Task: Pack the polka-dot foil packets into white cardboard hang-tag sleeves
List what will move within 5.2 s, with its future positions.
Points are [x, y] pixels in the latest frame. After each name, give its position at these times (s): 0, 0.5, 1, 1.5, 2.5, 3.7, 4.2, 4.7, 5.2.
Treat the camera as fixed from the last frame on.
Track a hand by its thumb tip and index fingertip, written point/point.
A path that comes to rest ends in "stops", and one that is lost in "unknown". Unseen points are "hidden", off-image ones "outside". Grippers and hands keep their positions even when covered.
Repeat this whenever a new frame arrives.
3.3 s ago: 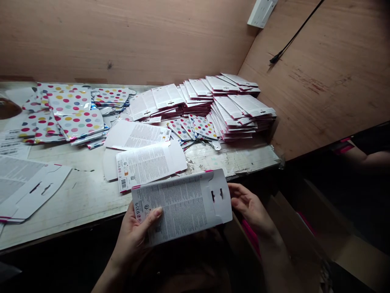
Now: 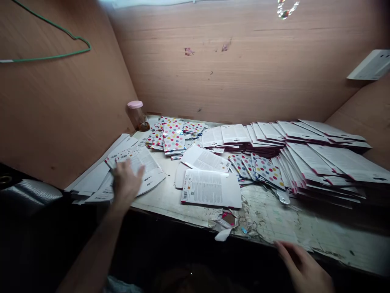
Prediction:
stack of white cardboard sleeves: [138, 168] [151, 173] stops
stack of white cardboard sleeves: [210, 189] [212, 193] [220, 228] [231, 241] [239, 242] [239, 248] [228, 240] [225, 234] [134, 168]
left hand: [148, 169]/[134, 161] [190, 192]/[180, 180] [198, 219]/[192, 200] [208, 232]/[200, 211] [225, 242]/[212, 217] [216, 232]/[205, 212] [214, 241]/[202, 213] [203, 226]/[193, 211] [125, 159]/[123, 156]

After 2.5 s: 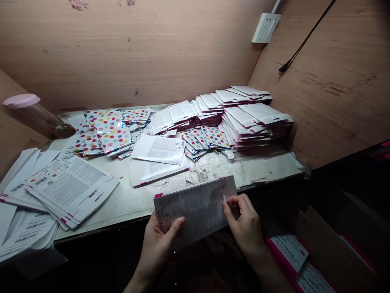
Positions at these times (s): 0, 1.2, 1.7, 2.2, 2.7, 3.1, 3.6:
stack of white cardboard sleeves: [196, 210] [197, 214] [187, 214] [185, 210] [59, 193] [48, 193] [48, 193]
stack of white cardboard sleeves: [158, 155] [158, 155] [158, 155] [158, 155] [158, 155] [157, 156] [145, 170]
left hand: [183, 217]/[172, 200] [175, 213]/[166, 199] [174, 221]/[162, 202] [161, 215]/[153, 205] [33, 188]/[27, 184] [114, 186]/[118, 186] [149, 187]/[139, 182]

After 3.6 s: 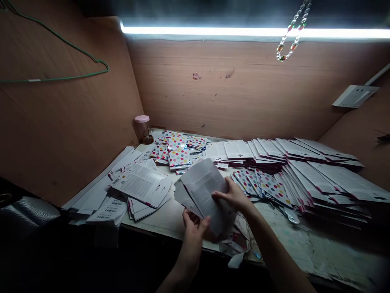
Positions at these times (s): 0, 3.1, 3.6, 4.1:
stack of white cardboard sleeves: [205, 194] hidden [220, 217] [225, 243]
right hand: [212, 193]/[218, 185] [178, 215]/[173, 213] [244, 227]/[243, 224] [261, 242]/[250, 238]

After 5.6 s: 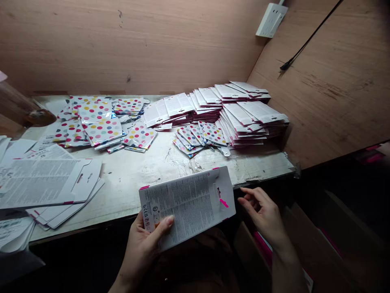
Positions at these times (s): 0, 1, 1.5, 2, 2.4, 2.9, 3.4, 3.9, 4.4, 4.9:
stack of white cardboard sleeves: [188, 207] [191, 216] [198, 222] [202, 219] [195, 213] [192, 215] [185, 213] [194, 211] [142, 182] [149, 174]
left hand: [173, 215]/[164, 207] [175, 239]/[170, 237] [178, 226]/[174, 215] [176, 220]/[176, 210] [173, 217]/[170, 209] [171, 219]/[166, 211] [172, 224]/[163, 215] [182, 222]/[172, 214] [131, 170]/[136, 161] [145, 140]/[144, 144]
right hand: [238, 202]/[238, 192] [214, 205]/[219, 192] [236, 208]/[224, 202] [231, 222]/[226, 205] [247, 205]/[238, 200] [236, 203]/[232, 211] [230, 201]/[235, 210] [266, 208]/[261, 211] [247, 206]/[245, 209] [186, 200]/[178, 190]

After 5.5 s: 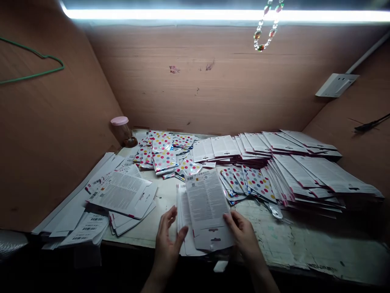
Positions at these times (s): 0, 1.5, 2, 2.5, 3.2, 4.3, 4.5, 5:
white hang-tag sleeve: [208, 208] hidden [181, 222] [179, 207] [198, 228] [201, 212] stops
polka-dot foil packet: [259, 184] [259, 184] [255, 178] [219, 232] hidden hidden hidden hidden
right hand: [223, 213]/[220, 220] [246, 190]/[245, 188] [256, 188]/[255, 179] [230, 256]/[213, 235] unknown

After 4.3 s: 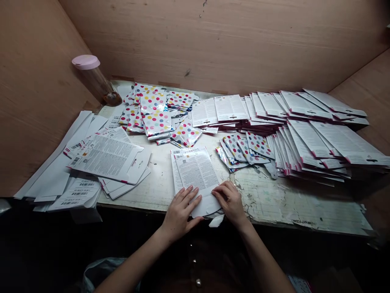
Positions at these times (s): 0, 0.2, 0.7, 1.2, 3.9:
white hang-tag sleeve: [199, 181] [199, 181] [201, 181] [200, 178] [235, 105]
left hand: [202, 218]/[203, 197] [202, 218]/[204, 196] [195, 219]/[202, 208] [193, 197]/[185, 186] unknown
right hand: [215, 190]/[213, 192] [214, 189]/[214, 192] [245, 229]/[238, 229] [207, 196]/[203, 193] [254, 147]/[255, 141]

